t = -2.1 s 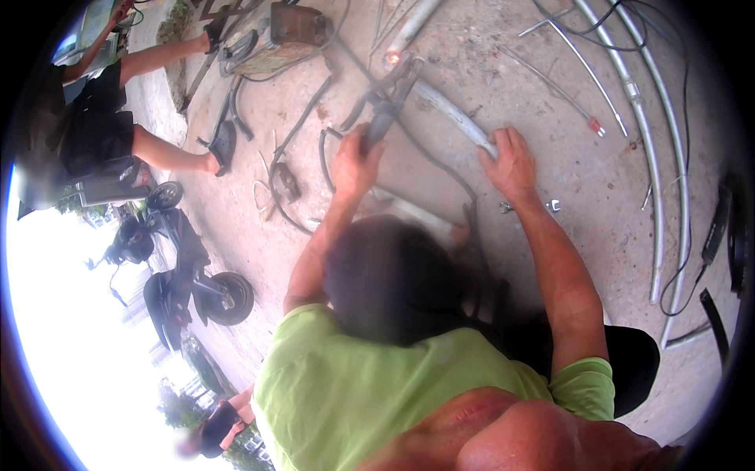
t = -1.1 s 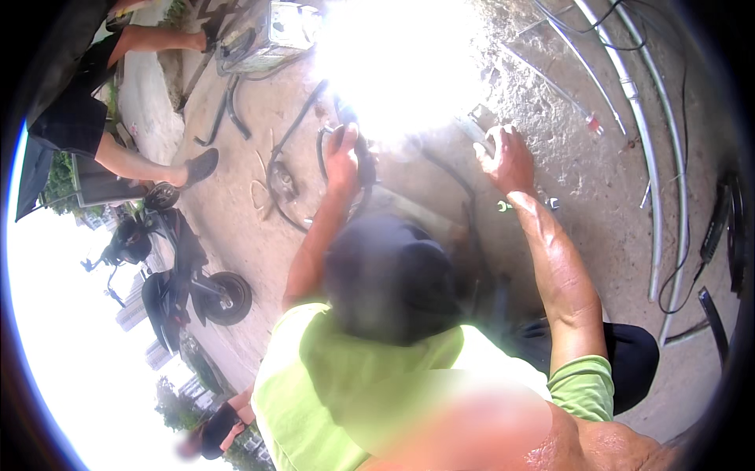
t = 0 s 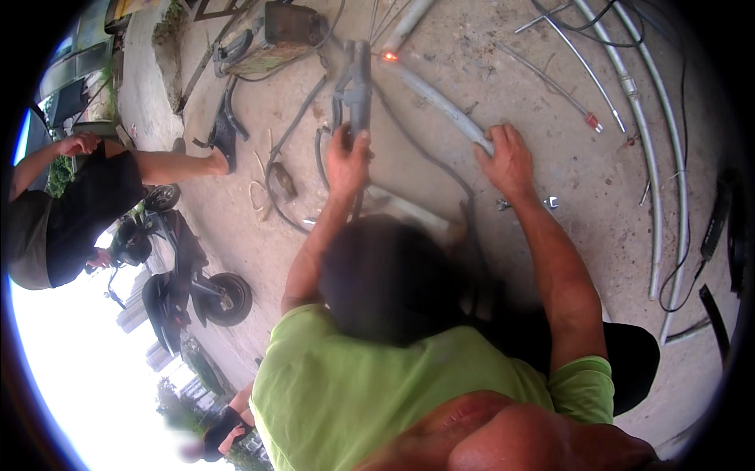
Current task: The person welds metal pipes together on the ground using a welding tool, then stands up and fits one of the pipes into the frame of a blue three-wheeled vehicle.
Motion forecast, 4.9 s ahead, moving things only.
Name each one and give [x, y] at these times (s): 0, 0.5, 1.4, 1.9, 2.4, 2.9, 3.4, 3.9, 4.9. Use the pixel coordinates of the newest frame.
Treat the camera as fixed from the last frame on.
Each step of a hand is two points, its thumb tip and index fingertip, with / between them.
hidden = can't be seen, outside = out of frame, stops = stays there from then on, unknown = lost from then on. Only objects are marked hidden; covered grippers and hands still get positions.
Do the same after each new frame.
welding electrode holder: [357, 97] [358, 108] [359, 112] [354, 103] [350, 102] [349, 92] [358, 94] [359, 92] [360, 104]
left hand: [365, 134]/[358, 126] [367, 132]/[355, 123] [368, 135]/[354, 124] [362, 133]/[353, 127] [357, 132]/[342, 122] [359, 127]/[348, 120] [367, 129]/[355, 123] stops

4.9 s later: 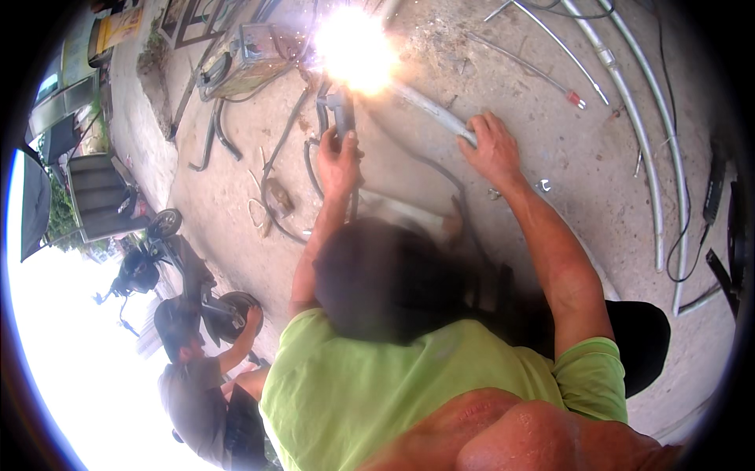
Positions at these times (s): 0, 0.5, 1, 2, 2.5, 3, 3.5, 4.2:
welding electrode holder: [342, 112] [341, 106] [336, 118] [325, 174] [330, 169] [320, 177] [271, 174] [269, 168]
left hand: [351, 134]/[341, 127] [352, 133]/[341, 127] [348, 134]/[342, 132] [354, 181]/[357, 181] [363, 182]/[361, 180] [353, 188]/[345, 182] [290, 170]/[297, 171] [291, 175]/[291, 171]
right hand: [462, 140]/[473, 129] [462, 140]/[473, 129] [462, 138]/[473, 127] [476, 133]/[492, 118] [488, 144]/[498, 121] [575, 153]/[577, 128] [593, 151]/[596, 130] [592, 149]/[595, 130]

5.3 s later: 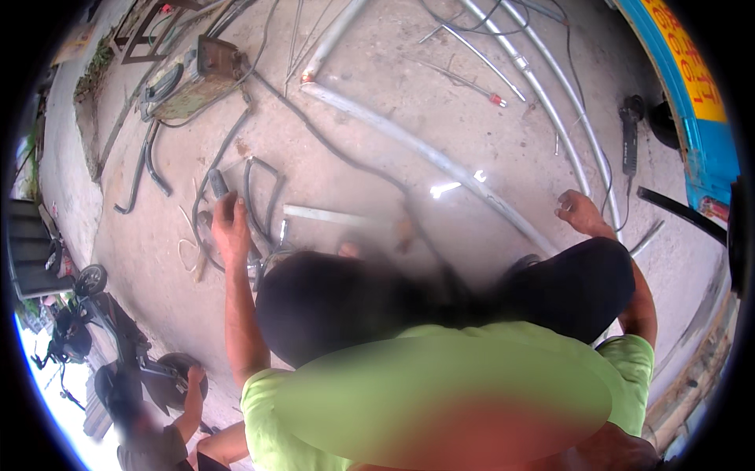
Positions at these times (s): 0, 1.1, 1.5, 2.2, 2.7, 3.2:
L-shaped galvanized pipe frame: [413, 144] [419, 155] [482, 197] [475, 206] [489, 217] [510, 182]
left hand: [239, 201]/[234, 195] [339, 180]/[332, 164] [394, 142]/[399, 121] [466, 206]/[478, 184] [499, 225]/[491, 205] [545, 225]/[530, 200]
right hand: [559, 213]/[563, 201] [527, 242]/[532, 230] [530, 244]/[534, 230] [523, 239]/[525, 229] [533, 250]/[538, 237] [565, 267]/[557, 253]

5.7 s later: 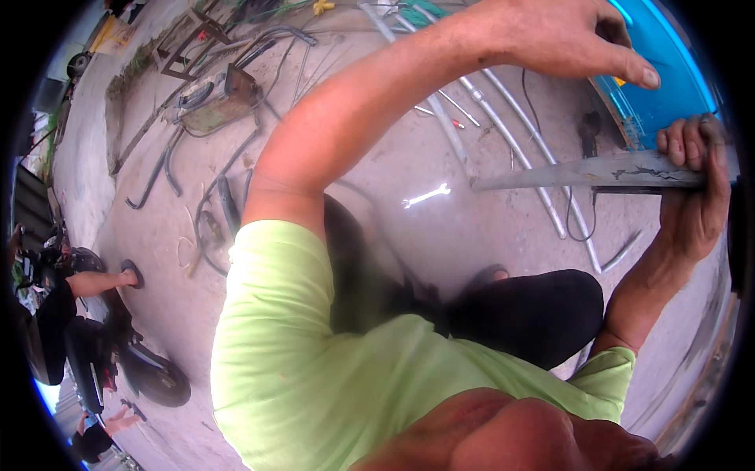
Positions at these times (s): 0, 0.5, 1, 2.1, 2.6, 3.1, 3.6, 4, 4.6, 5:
L-shaped galvanized pipe frame: [602, 172] [632, 197] [641, 231] [665, 230] [702, 246] [710, 252] [705, 248] [703, 253] [687, 244] [687, 239]
left hand: [653, 93]/[619, 47] outside outside [361, 19]/[355, 18] unknown

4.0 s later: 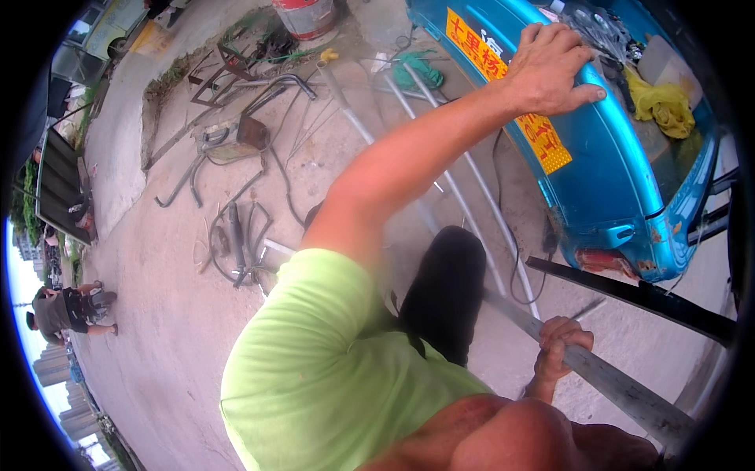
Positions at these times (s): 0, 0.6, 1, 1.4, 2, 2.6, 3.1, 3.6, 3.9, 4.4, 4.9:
L-shaped galvanized pipe frame: [586, 363] [580, 345] [585, 340] [570, 341] [572, 339] [573, 332] [573, 331] [576, 329] [575, 329] [575, 338] [563, 329]
left hand: [601, 97]/[593, 54] [598, 92]/[600, 69] [592, 91]/[595, 70] [588, 95]/[597, 67] [586, 92]/[595, 65] [586, 90]/[594, 65] [586, 90]/[594, 65] [585, 91]/[594, 65] [585, 91]/[595, 66] [593, 99]/[607, 72] [593, 109]/[607, 79]
right hand: [553, 340]/[566, 338] [581, 330]/[583, 336] [585, 310]/[581, 318] [571, 312]/[564, 316] [569, 306]/[561, 312] [569, 301]/[560, 308] [570, 300]/[562, 306] [572, 299]/[565, 305] [572, 300]/[563, 306] [579, 315]/[571, 320] [585, 320]/[576, 325]

